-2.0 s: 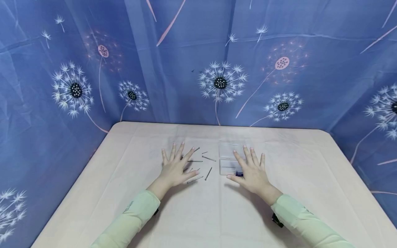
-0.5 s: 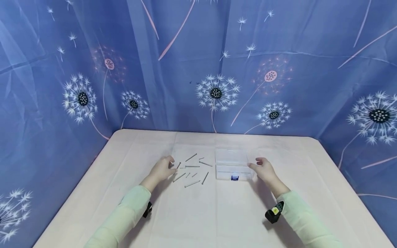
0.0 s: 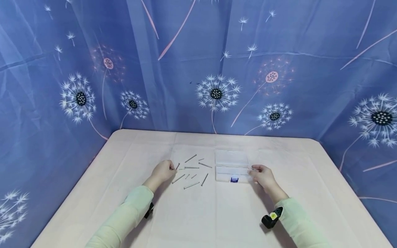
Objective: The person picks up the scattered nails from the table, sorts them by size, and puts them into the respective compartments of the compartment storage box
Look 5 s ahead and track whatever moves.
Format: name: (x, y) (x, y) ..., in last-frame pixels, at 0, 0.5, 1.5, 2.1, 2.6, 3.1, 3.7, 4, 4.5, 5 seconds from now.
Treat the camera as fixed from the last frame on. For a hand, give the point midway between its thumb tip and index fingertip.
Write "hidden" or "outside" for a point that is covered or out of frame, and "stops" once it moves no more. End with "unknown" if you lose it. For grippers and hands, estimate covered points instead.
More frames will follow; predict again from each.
short silver nail: (177, 167) (178, 168) (183, 161) (197, 161) (214, 160) (226, 162) (227, 169) stops
left hand: (176, 172) (175, 172) (180, 165) (196, 162) (213, 161) (225, 161) (226, 163) (219, 158) (200, 155) (194, 165)

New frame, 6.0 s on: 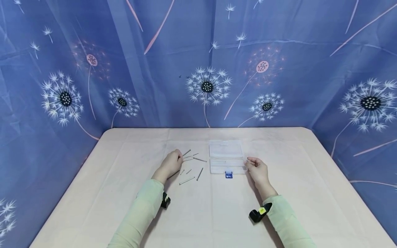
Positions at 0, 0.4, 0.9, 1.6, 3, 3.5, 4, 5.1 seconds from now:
long steel nail: (187, 160) (191, 152) (206, 149) (219, 153) (222, 160) stops
left hand: (184, 158) (189, 152) (203, 148) (216, 154) (219, 158) (212, 164) (204, 173) (198, 175)

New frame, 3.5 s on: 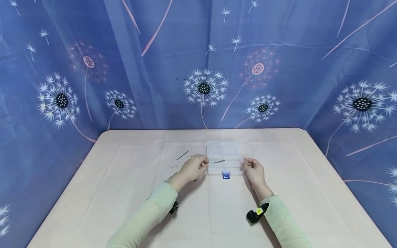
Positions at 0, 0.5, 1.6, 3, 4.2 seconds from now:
long steel nail: hidden hidden (199, 172) (217, 159) (219, 160)
left hand: (209, 165) (202, 174) (196, 176) (215, 160) (216, 162)

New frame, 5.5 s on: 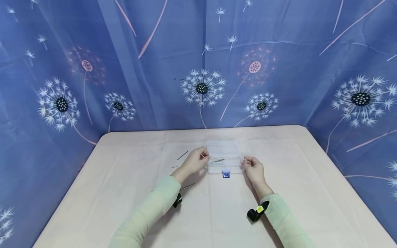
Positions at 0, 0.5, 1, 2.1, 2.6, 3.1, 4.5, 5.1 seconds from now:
long steel nail: (188, 186) (188, 186) (188, 186) (187, 188) (190, 186) (193, 181) (205, 165) (205, 157)
left hand: (211, 157) (199, 163) (187, 184) (184, 193) (185, 191) (190, 185) (202, 169) (202, 160)

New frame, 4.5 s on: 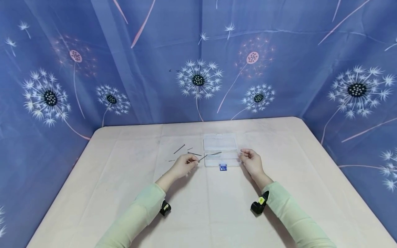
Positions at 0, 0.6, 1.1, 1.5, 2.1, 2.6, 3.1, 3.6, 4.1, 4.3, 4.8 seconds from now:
long steel nail: (202, 158) (202, 151) (205, 149) (209, 149) (209, 153) stops
left hand: (200, 162) (199, 153) (202, 151) (205, 151) (201, 149) (186, 151) (176, 161) (167, 171) stops

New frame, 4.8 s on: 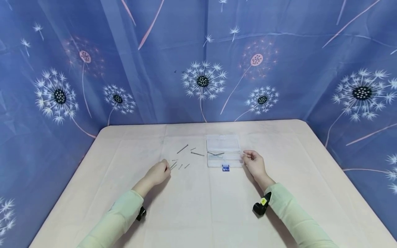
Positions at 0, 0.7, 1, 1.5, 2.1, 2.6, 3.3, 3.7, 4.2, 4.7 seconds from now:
long steel nail: (173, 165) (177, 164) (179, 161) (189, 157) (191, 156) (194, 156) (199, 154) (200, 154) (202, 153) (205, 152)
left hand: (170, 170) (173, 166) (176, 163) (185, 159) (188, 158) (191, 158) (197, 156) (198, 155) (199, 155) (202, 154)

